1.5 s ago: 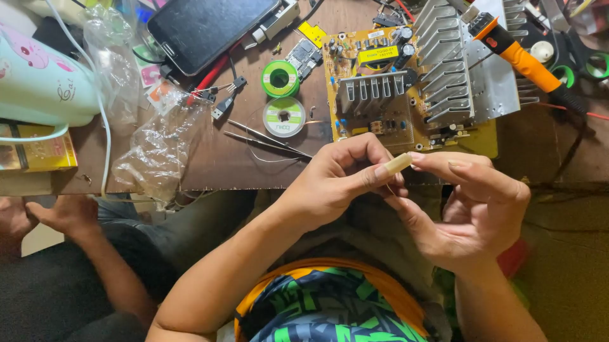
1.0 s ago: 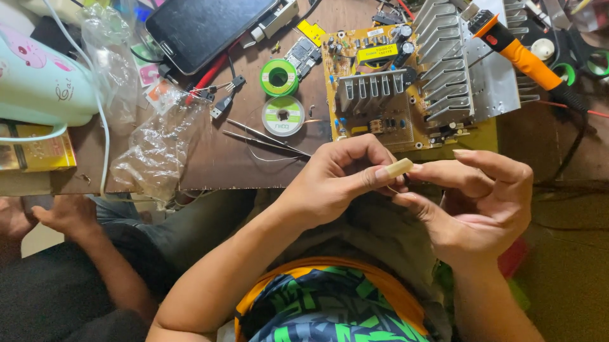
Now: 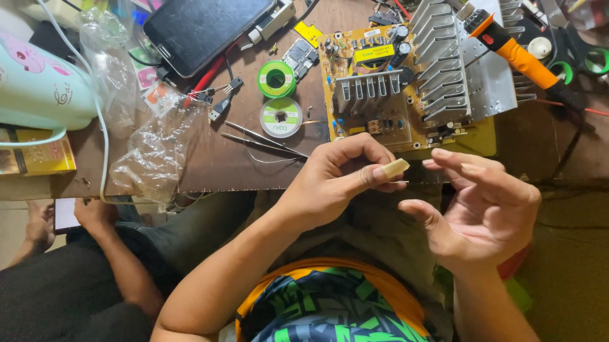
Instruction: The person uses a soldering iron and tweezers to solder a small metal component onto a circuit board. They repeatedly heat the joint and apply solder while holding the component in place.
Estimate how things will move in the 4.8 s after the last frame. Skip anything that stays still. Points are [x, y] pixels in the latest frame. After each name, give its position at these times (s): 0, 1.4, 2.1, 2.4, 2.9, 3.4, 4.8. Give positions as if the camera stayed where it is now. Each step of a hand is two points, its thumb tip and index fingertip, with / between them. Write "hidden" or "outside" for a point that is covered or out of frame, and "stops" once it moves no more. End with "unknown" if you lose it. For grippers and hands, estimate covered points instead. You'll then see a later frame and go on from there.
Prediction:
small black component with bent metal leads: [398, 181] [401, 185] [402, 181] [416, 179] [413, 131] hidden hidden
left hand: [387, 170]/[388, 172] [394, 186]/[395, 186] [392, 186]/[393, 186] [392, 173]/[405, 157] [385, 131]/[399, 120] [395, 165]/[413, 102] [386, 111]/[372, 129]
right hand: [405, 208]/[477, 173] [403, 199]/[411, 188] [403, 195]/[404, 191] [420, 182]/[425, 187] [421, 133]/[418, 132] [406, 150]/[410, 148] [409, 136]/[404, 141]

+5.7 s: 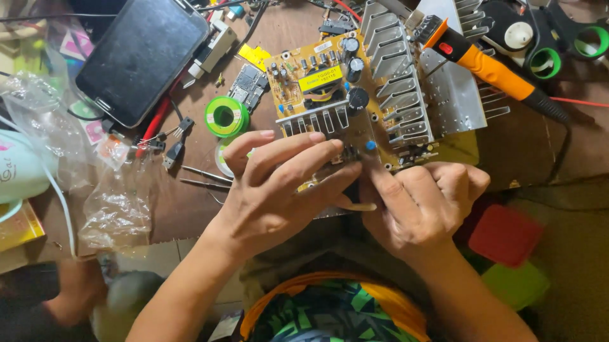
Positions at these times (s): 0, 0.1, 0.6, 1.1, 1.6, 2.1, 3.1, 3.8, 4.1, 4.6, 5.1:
orange and black soldering iron: [472, 58] [472, 58] [472, 58] [472, 58] [472, 58] [472, 58] [472, 58] [472, 58] [472, 58] [472, 58] [558, 112]
small black component with bent metal leads: hidden hidden [365, 155] [368, 159] [366, 163] [406, 175] [361, 203] [369, 196] stops
thin strand of solder wire: [216, 199] [216, 199] [216, 199] [216, 199] hidden hidden [242, 207] [264, 208] [320, 192] [327, 210] [325, 204]
left hand: [370, 200]/[358, 166] [361, 200]/[358, 166] [363, 202]/[358, 160] [359, 194]/[351, 168] [261, 216]/[281, 175] [250, 213]/[272, 168] [230, 208]/[220, 212] [240, 205]/[235, 213] [285, 189]/[282, 194] [287, 200]/[295, 202] [311, 204]/[306, 200]
right hand: [370, 172]/[365, 157] [363, 183]/[365, 155] [366, 165]/[367, 155] [374, 166]/[371, 162] [365, 160]/[369, 162] [410, 178]/[415, 182] [384, 211]/[377, 199] [391, 199]/[391, 190] [540, 163]/[521, 122] [562, 117]/[541, 59] [603, 168]/[548, 139]

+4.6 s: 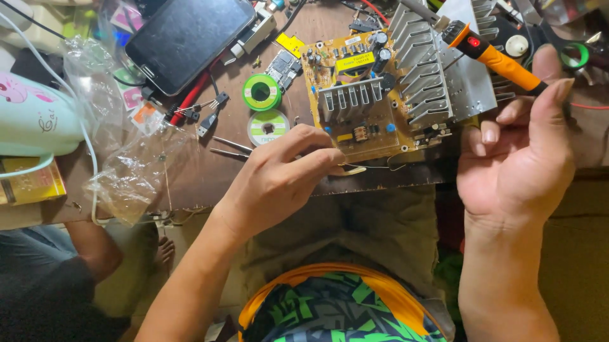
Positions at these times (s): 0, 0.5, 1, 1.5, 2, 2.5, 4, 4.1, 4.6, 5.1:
orange and black soldering iron: [490, 55] [560, 89] [502, 193] [473, 192] [460, 187] stops
left hand: [329, 155]/[335, 157] [351, 159]/[346, 154] [381, 81]/[364, 106] [398, 88]/[382, 110] [392, 94]/[378, 103] [389, 91]/[374, 102] [387, 95]/[376, 103] [387, 97]/[375, 105] [389, 99]/[377, 106] [391, 99]/[378, 105]
right hand: [565, 88]/[543, 54] [595, 133]/[549, 117] [541, 212]/[544, 211] [507, 211]/[513, 209] [488, 207]/[494, 199] [486, 199]/[492, 194] [488, 200]/[499, 193] stops

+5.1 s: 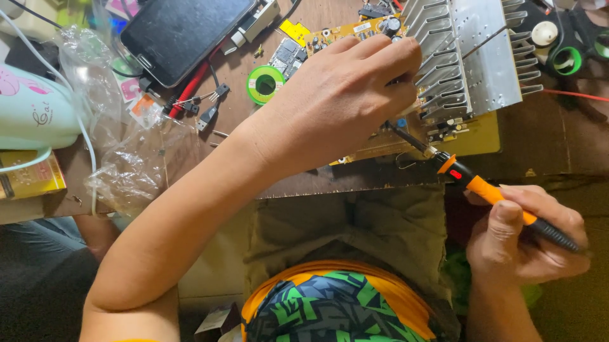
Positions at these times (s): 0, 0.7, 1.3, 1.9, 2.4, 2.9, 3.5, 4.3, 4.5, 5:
orange and black soldering iron: [476, 184] [538, 202] [578, 209] [573, 207] [573, 205] [506, 183] [462, 183] [392, 173] [394, 171] [403, 169]
small black component with bent metal leads: [404, 160] [404, 160] [404, 160] [398, 170] [393, 179] [404, 197] [407, 218] [358, 189] [360, 188] [364, 192]
left hand: [402, 93]/[387, 99] [284, 14]/[273, 22] [282, 101]/outside [375, 172]/[401, 170] [388, 186]/[402, 183] [390, 221]/[412, 206] [394, 247]/[410, 230] [337, 194]/[351, 191] [339, 196]/[353, 188] [333, 224]/[357, 197]
right hand: [506, 204]/[518, 196] [592, 216]/[565, 206] outside/[584, 206] outside/[589, 202] outside/[592, 202] [488, 225]/[483, 220] [427, 207]/[421, 204] [375, 172]/[362, 180] [374, 175]/[363, 180] [380, 179]/[370, 180]

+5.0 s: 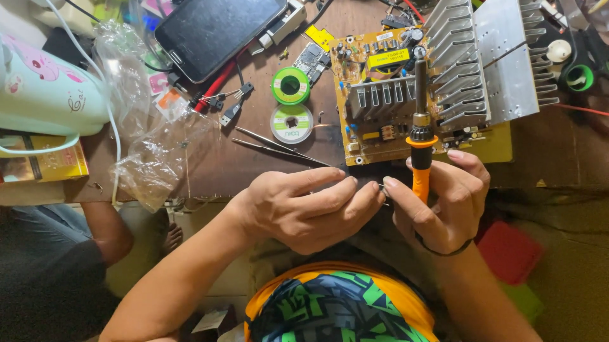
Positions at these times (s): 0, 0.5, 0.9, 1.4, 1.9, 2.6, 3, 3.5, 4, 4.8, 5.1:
orange and black soldering iron: [422, 172] [484, 189] [498, 195] [577, 180] [581, 228] [530, 232] [513, 234] [527, 226] [520, 222] [508, 218] [503, 220]
small black component with bent metal leads: [383, 192] [364, 173] [361, 176] [353, 177] [353, 177] [353, 177] [353, 177] [353, 177] [354, 176] [360, 174] [361, 175]
thin strand of solder wire: hidden hidden hidden hidden [340, 101] [320, 175] [354, 184] hidden hidden hidden hidden
left hand: [358, 218]/[380, 194] [362, 189]/[363, 175] [360, 190]/[366, 177] [298, 107]/[297, 90] [320, 57]/[322, 78] [279, 176]/[292, 180] [332, 189]/[327, 192] [341, 189]/[339, 195] [351, 197]/[346, 204] [352, 193]/[348, 198] [351, 190]/[345, 196]
right hand: [397, 180]/[389, 181] [440, 206]/[442, 194] [451, 219]/[455, 203] [596, 283]/[553, 211] [588, 268]/[534, 212] [552, 253]/[551, 219] [483, 232]/[516, 227] [516, 225]/[528, 211] [505, 219]/[519, 204] [495, 218]/[510, 203] [488, 214]/[501, 206]

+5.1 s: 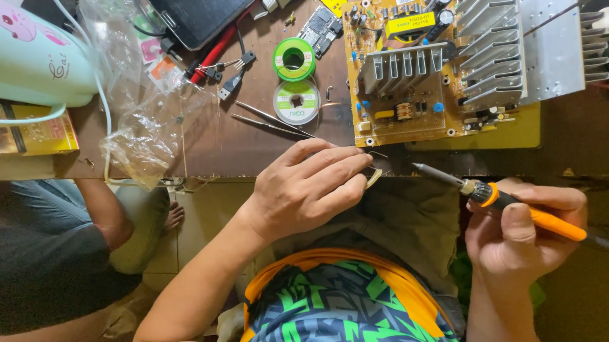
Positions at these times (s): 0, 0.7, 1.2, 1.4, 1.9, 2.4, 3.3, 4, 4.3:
orange and black soldering iron: [528, 213] [505, 195] [500, 182] [498, 182] stops
left hand: [364, 175]/[357, 182] [364, 168]/[355, 180] [363, 171]/[352, 183] [363, 168]/[354, 180] [365, 169]/[360, 177] [367, 169]/[359, 175] [365, 166]/[360, 174] stops
right hand: [513, 206]/[527, 197] [497, 190]/[509, 181] [493, 171]/[497, 171] [489, 172]/[497, 168] stops

